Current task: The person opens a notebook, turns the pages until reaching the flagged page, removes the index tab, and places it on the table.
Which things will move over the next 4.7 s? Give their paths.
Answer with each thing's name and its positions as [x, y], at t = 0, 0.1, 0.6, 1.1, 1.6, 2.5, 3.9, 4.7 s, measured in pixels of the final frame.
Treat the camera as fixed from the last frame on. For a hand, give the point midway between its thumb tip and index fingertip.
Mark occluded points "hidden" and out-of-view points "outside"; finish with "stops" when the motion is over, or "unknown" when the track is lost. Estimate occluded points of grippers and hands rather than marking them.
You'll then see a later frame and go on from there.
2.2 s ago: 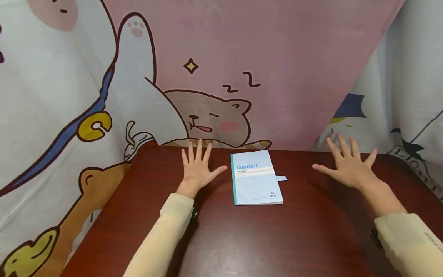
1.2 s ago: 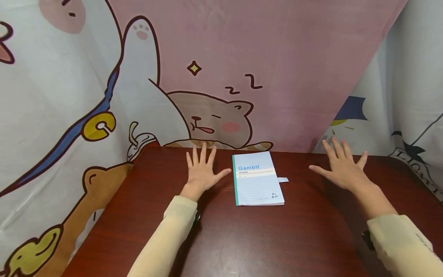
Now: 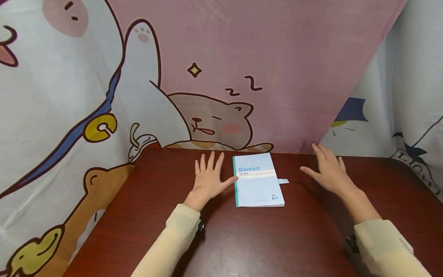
left hand: [235, 166] [235, 166] [235, 169] [235, 172] [236, 174] [240, 180] [244, 179] [245, 180]
right hand: [312, 156] [311, 156] [306, 159] [299, 161] [294, 162] [282, 167] [281, 172] [281, 164]

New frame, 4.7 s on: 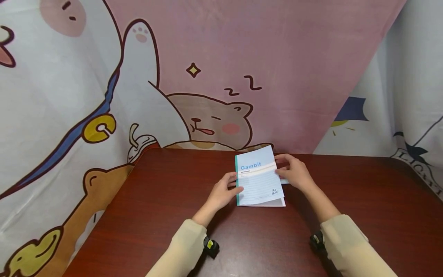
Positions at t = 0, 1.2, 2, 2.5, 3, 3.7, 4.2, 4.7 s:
left hand: [245, 180] [262, 180] [267, 180] [267, 181] [263, 181] [255, 175] [244, 169] [229, 165]
right hand: [281, 164] [273, 159] [267, 158] [267, 159] [270, 158] [275, 161] stops

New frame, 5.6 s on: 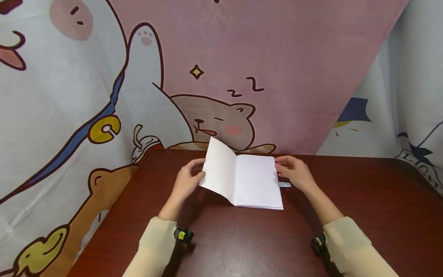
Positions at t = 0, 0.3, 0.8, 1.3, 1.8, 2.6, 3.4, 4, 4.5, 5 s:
left hand: [210, 166] [207, 168] [205, 171] [202, 176] [205, 181] stops
right hand: [281, 164] [281, 164] [280, 166] [278, 167] [275, 161] [271, 156] [275, 154] [278, 153] stops

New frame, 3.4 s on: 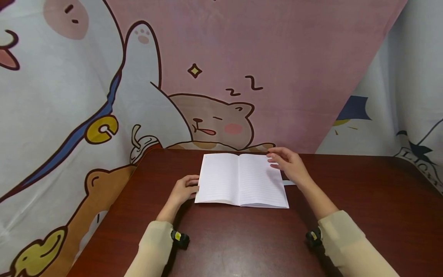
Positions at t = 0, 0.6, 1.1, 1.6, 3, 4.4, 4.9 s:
right hand: [275, 153] [278, 152] [279, 153] [279, 155] [278, 167] stops

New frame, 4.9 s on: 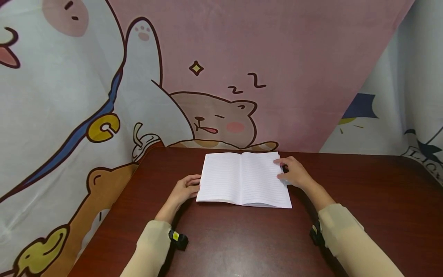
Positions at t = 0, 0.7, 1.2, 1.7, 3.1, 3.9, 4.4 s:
right hand: [281, 169] [283, 166] [284, 161] [280, 165] [277, 162] [273, 158] [268, 157]

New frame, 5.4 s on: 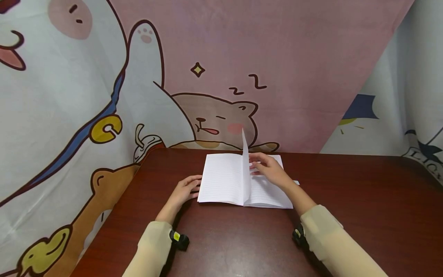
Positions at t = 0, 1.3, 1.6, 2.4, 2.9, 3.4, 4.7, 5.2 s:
right hand: [255, 161] [246, 168] [245, 171] [242, 177] [252, 167] [265, 158] [279, 155] [281, 159]

